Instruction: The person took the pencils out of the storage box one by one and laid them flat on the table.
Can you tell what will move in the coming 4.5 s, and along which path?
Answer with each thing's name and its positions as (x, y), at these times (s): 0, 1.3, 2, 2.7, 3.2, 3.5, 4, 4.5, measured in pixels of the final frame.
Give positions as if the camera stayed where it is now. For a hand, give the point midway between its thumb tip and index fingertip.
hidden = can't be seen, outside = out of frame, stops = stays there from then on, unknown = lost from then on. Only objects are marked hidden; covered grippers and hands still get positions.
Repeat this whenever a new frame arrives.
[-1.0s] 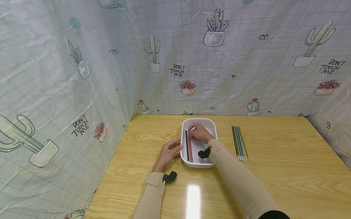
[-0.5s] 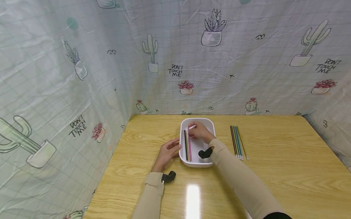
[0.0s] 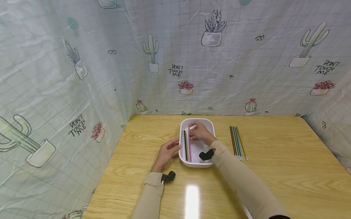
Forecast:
red pencil: (190, 144) (202, 133) (220, 131) (231, 136) (239, 139) (242, 140) (246, 143) (244, 143)
right hand: (188, 131) (202, 116) (219, 114) (229, 119) (237, 122) (240, 124) (243, 126) (241, 127)

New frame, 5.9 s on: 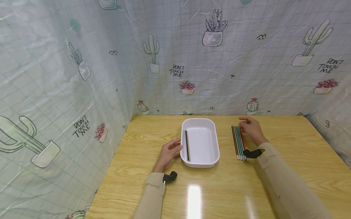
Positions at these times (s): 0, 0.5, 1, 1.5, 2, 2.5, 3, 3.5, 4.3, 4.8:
right hand: (239, 120) (222, 113) (204, 113) (195, 119) (190, 123) (187, 126) (187, 130) stops

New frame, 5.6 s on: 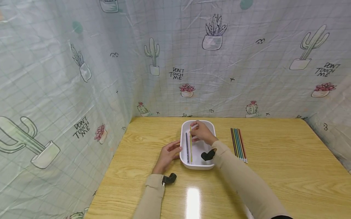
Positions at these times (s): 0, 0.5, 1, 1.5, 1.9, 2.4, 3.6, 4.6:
yellow pencil: (191, 145) (197, 143) (204, 139) (215, 135) (223, 135) (234, 139) (245, 147) (243, 147)
right hand: (190, 130) (195, 125) (203, 120) (214, 117) (221, 116) (233, 120) (243, 130) (241, 131)

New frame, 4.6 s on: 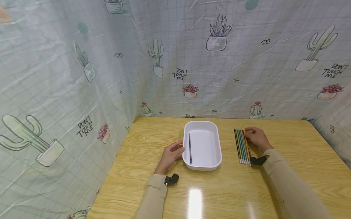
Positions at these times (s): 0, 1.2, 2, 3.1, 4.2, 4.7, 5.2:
right hand: (244, 131) (239, 124) (212, 119) (194, 125) (189, 134) stops

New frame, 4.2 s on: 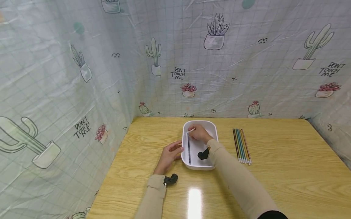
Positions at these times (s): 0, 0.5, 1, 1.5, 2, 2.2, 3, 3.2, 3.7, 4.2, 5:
black pencil: (189, 148) (189, 148) (189, 149) (190, 149) (190, 147) (190, 147) (193, 145) (194, 144) (201, 141) (214, 135) (233, 137)
right hand: (188, 133) (188, 135) (188, 136) (188, 135) (188, 132) (188, 132) (191, 129) (194, 127) (201, 123) (214, 117) (233, 118)

